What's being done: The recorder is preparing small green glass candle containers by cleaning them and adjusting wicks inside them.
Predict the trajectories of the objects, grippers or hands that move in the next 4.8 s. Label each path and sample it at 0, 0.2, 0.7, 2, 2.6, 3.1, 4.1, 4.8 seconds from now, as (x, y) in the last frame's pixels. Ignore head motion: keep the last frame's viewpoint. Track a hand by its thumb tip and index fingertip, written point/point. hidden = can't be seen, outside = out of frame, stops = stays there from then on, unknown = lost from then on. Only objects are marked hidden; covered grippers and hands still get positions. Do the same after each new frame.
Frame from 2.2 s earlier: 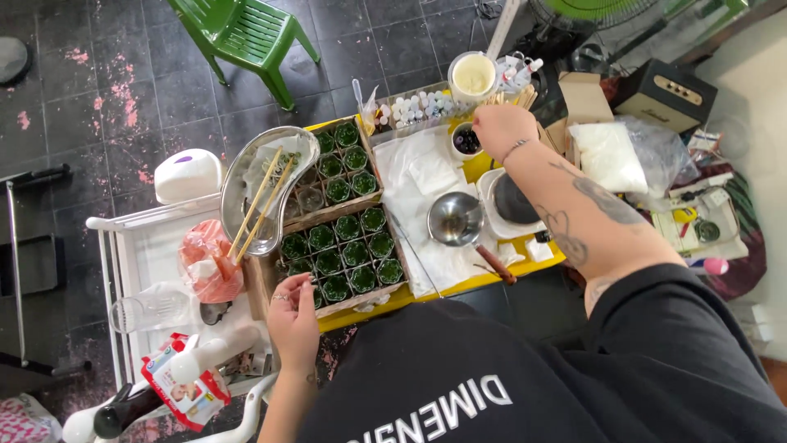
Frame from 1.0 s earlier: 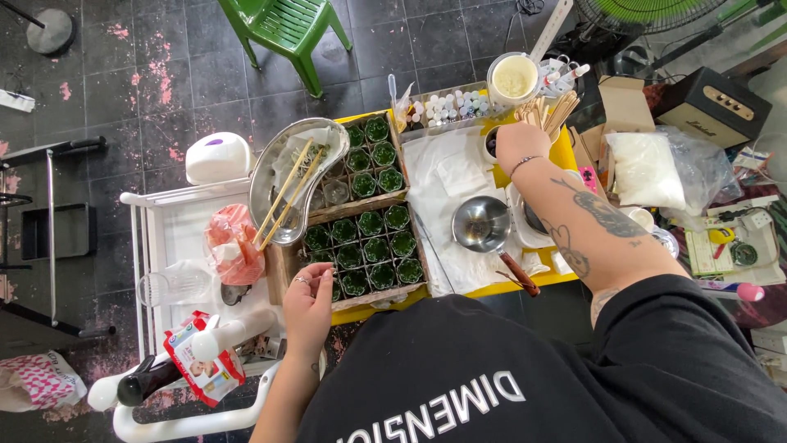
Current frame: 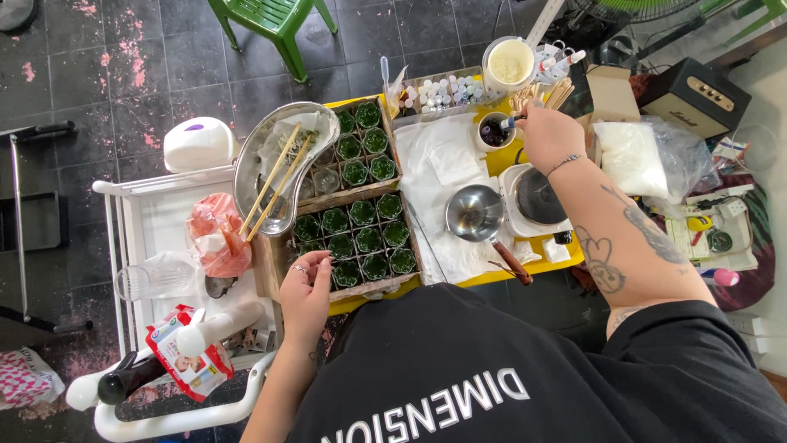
small blue dropper bottle: (509, 122) (494, 135) (414, 259) (419, 258) (419, 263) (435, 244) (388, 95) (378, 91)
small black bottle cap: hidden hidden (411, 267) (408, 258) (404, 270) (370, 276) (325, 285) (322, 280)
left hand: (326, 262)/(328, 255) (337, 258)/(338, 250) (421, 281)/(427, 259) (407, 267)/(407, 249) (412, 274)/(398, 265) (384, 249)/(388, 262) (318, 290)/(325, 286) (315, 286)/(319, 280)
right hand: (523, 122)/(528, 119) (507, 135)/(508, 133) (424, 263)/(416, 245) (450, 228)/(405, 255) (424, 271)/(423, 257) (442, 254)/(447, 234) (377, 99)/(385, 93) (378, 95)/(381, 88)

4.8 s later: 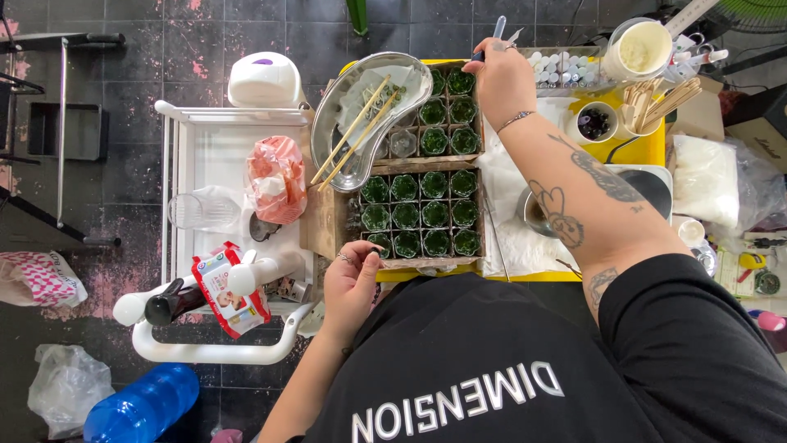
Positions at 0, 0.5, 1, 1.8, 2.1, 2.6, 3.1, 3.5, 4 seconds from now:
small blue dropper bottle: (477, 58) (476, 56) (477, 55) (479, 55) (478, 56) (479, 89) (478, 91) (479, 89) (481, 122)
right hand: (475, 62)/(481, 54) (475, 60)/(481, 53) (476, 60)/(481, 52) (477, 60)/(482, 50) (471, 59)/(480, 50) (468, 91)/(479, 88) (470, 93)/(480, 90) (469, 92)/(481, 87) (473, 123)/(482, 121)

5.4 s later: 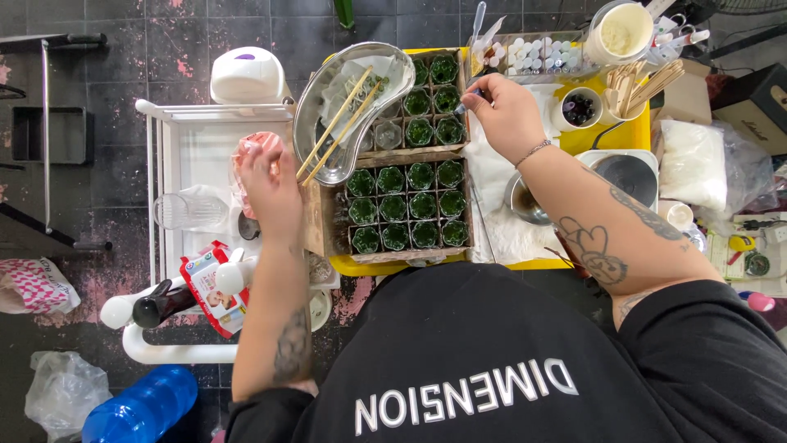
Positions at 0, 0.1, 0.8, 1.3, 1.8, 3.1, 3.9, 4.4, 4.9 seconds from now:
small blue dropper bottle: (467, 102) (463, 97) (434, 49) (423, 43) (421, 39) (422, 75) (425, 106) (424, 107) (435, 109)
left hand: (283, 155)/(279, 153) (287, 133)/(286, 134) (311, 128)/(303, 134) (307, 126)/(307, 133) (307, 127)/(307, 132) (304, 128)/(307, 133) (282, 148)/(280, 144) (284, 173)/(285, 171) (295, 206)/(293, 200)
right hand: (465, 99)/(473, 95) (459, 94)/(466, 91) (421, 53)/(434, 50) (409, 47)/(425, 43) (411, 44)/(423, 40) (416, 73)/(425, 75) (418, 108)/(424, 108) (419, 108)/(425, 107) (430, 105)/(440, 103)

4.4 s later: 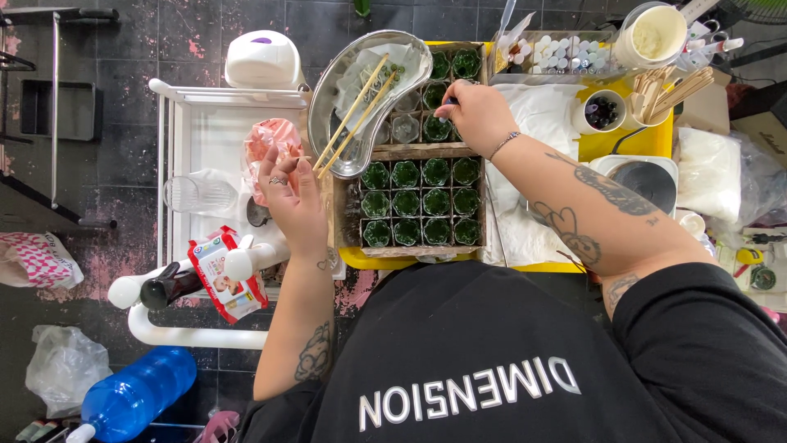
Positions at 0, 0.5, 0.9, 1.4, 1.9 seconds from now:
small blue dropper bottle: (448, 105) (459, 107) (489, 150) (481, 156) (479, 157)
left hand: (304, 163)/(305, 161) (314, 197)/(311, 191) (348, 213)/(345, 208) (357, 221)/(356, 213) (358, 223)/(357, 216)
right hand: (443, 105)/(448, 105) (455, 103)/(464, 101) (481, 155)/(487, 150) (473, 161)/(476, 159) (471, 162)/(473, 161)

